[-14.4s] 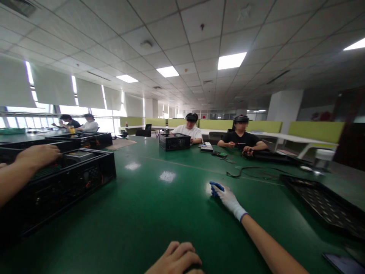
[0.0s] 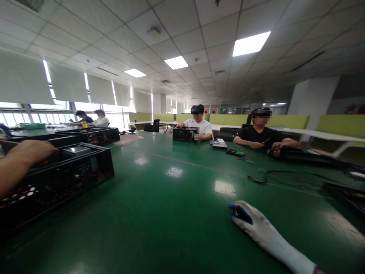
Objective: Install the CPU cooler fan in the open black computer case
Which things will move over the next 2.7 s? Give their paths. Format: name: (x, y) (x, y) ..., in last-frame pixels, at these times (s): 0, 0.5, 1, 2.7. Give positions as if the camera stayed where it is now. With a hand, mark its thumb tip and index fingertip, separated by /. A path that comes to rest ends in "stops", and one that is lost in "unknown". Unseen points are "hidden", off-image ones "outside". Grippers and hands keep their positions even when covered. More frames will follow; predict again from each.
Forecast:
right hand: (235, 218)/(230, 209) (235, 216)/(231, 209) (235, 215)/(232, 204) outside

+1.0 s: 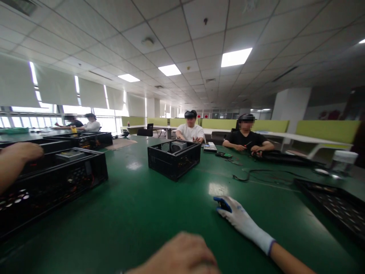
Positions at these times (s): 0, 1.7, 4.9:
right hand: (219, 206)/(217, 197) outside/(171, 264) (217, 206)/(213, 201)

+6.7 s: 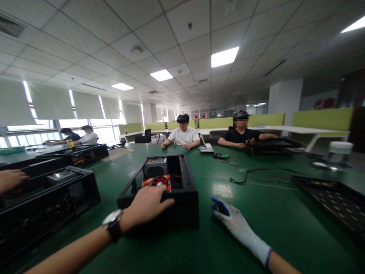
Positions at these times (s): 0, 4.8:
open black computer case: (161, 190) (69, 198)
right hand: (216, 210)/(214, 201) (209, 240)/(206, 223)

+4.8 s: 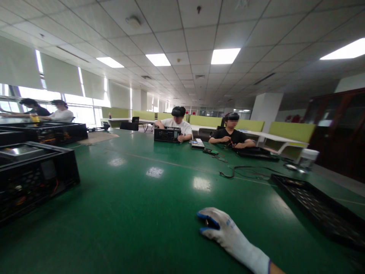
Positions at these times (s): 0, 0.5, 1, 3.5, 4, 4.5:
open black computer case: (168, 135) (168, 135) (168, 135) hidden outside outside
right hand: (203, 231)/(200, 214) (204, 231)/(199, 212) (220, 196)/(220, 189) unknown

